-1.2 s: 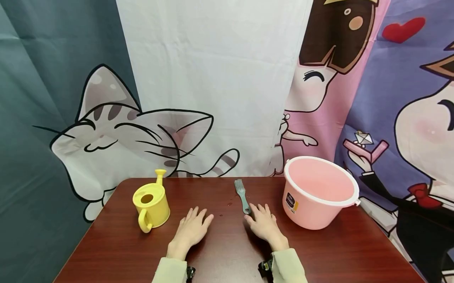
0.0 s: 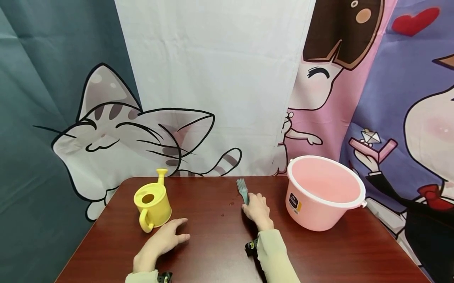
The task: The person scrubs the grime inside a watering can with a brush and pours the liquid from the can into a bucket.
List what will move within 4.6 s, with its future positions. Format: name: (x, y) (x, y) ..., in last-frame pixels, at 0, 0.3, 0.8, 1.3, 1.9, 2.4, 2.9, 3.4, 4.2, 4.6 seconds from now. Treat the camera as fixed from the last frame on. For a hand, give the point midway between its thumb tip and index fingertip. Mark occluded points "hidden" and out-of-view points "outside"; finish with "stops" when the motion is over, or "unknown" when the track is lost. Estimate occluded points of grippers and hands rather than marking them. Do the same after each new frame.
yellow watering can: (152, 205) (152, 205) (152, 205) (153, 205) (152, 205) (155, 204) (157, 199) (171, 198) (195, 195) (201, 195)
teal scrub brush: (245, 195) (244, 196) (245, 196) (245, 199) (245, 199) (245, 196) (247, 188) (249, 186) (230, 188) (227, 192)
left hand: (187, 230) (170, 234) (150, 237) (145, 220) (155, 220) (154, 219) (154, 213) (168, 213) (195, 213) (203, 215)
right hand: (245, 201) (246, 206) (247, 207) (249, 211) (251, 212) (252, 202) (258, 196) (260, 194) (245, 194) (242, 196)

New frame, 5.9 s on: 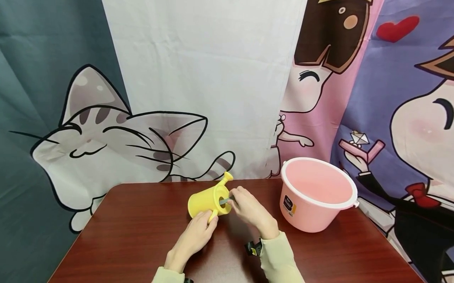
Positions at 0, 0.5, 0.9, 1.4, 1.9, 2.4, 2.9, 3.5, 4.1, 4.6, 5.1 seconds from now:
right hand: (228, 202) (225, 203) (225, 205) (226, 209) (227, 209) (230, 208) (226, 209) stops

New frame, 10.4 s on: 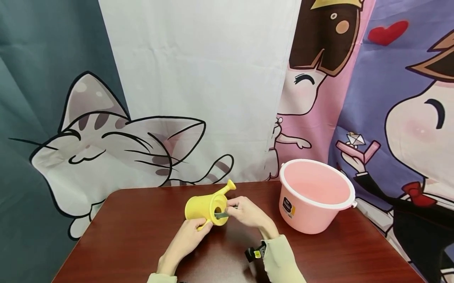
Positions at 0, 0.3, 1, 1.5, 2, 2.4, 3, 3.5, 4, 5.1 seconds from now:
right hand: (225, 214) (227, 214) (219, 218) (221, 218) (225, 217) (222, 217) (217, 220) (220, 219) (224, 217) (214, 218)

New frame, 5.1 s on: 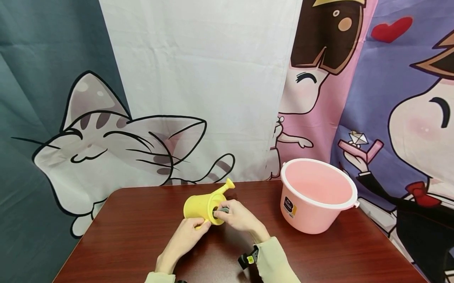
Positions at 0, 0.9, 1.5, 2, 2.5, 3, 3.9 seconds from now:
right hand: (214, 218) (222, 215) (222, 215) (219, 217) (223, 217) (223, 215) (216, 215)

